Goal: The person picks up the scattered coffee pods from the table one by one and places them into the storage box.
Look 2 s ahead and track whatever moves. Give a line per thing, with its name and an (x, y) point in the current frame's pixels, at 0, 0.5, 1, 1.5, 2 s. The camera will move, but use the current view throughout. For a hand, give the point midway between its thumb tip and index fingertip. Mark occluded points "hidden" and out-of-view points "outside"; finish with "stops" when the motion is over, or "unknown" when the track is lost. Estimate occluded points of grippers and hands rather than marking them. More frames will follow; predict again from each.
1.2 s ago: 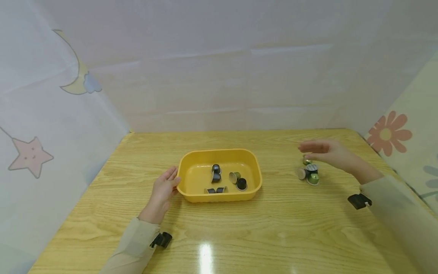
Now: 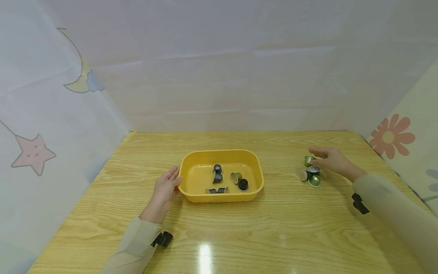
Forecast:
green coffee pod: (309, 161) (308, 160) (310, 158) (310, 151) (302, 149)
right hand: (314, 155) (312, 159) (313, 158) (312, 149) (304, 148)

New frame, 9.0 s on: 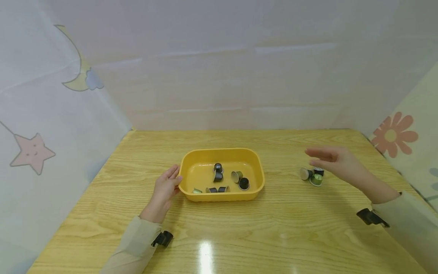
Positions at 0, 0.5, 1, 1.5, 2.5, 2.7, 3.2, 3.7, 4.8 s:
dark purple coffee pod: (319, 171) (319, 171) (319, 171) (319, 171) (318, 170) (318, 169) (319, 162) (319, 158) (299, 151)
right hand: (314, 156) (323, 161) (328, 166) (324, 170) (321, 172) (321, 170) (321, 163) (322, 158) (301, 151)

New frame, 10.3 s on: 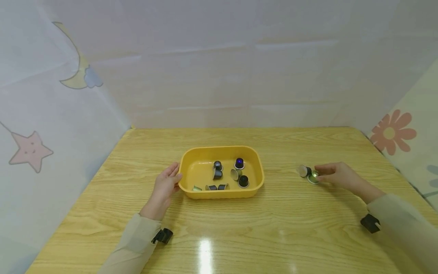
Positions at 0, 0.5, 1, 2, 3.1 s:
green coffee pod: (313, 177) (315, 177) (315, 176) (308, 157) (279, 150)
right hand: (320, 172) (320, 177) (321, 175) (315, 156) (285, 150)

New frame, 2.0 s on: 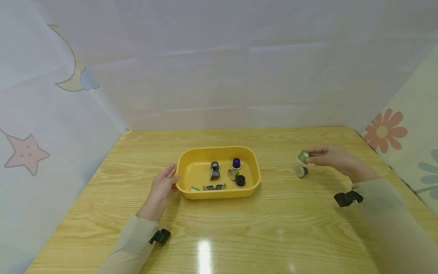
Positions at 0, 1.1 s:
green coffee pod: (303, 157) (275, 150)
right hand: (310, 155) (281, 149)

